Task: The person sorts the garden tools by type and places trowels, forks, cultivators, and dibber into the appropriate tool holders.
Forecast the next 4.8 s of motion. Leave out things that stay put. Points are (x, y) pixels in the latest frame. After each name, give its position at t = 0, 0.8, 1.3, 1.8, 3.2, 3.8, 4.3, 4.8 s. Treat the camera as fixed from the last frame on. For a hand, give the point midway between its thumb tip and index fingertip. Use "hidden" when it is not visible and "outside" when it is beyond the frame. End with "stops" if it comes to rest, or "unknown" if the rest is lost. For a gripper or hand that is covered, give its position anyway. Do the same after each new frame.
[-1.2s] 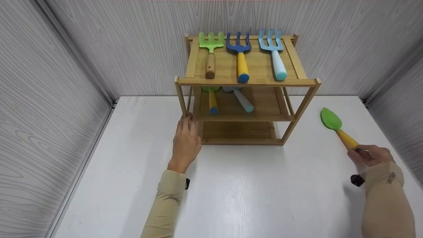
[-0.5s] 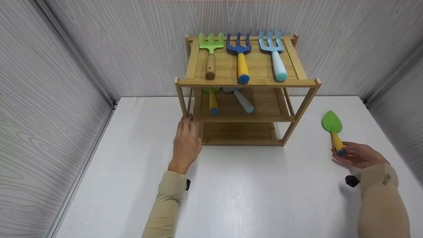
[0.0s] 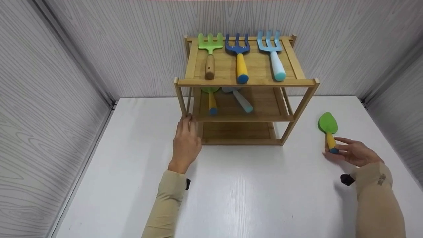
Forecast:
green trowel with yellow handle: (329, 134) (331, 126) (330, 125) (327, 128) (321, 134) (310, 135) (289, 127) (283, 117)
right hand: (330, 140) (332, 137) (332, 141) (330, 145) (326, 153) (316, 153) (298, 144) (291, 134)

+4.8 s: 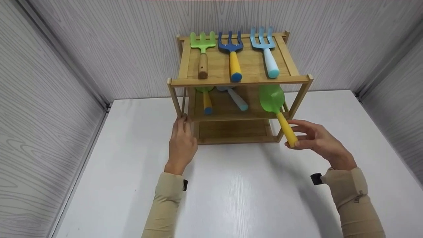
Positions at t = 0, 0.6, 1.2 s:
green trowel with yellow handle: (278, 114) (274, 101) (266, 95)
right hand: (287, 131) (279, 116) (268, 106)

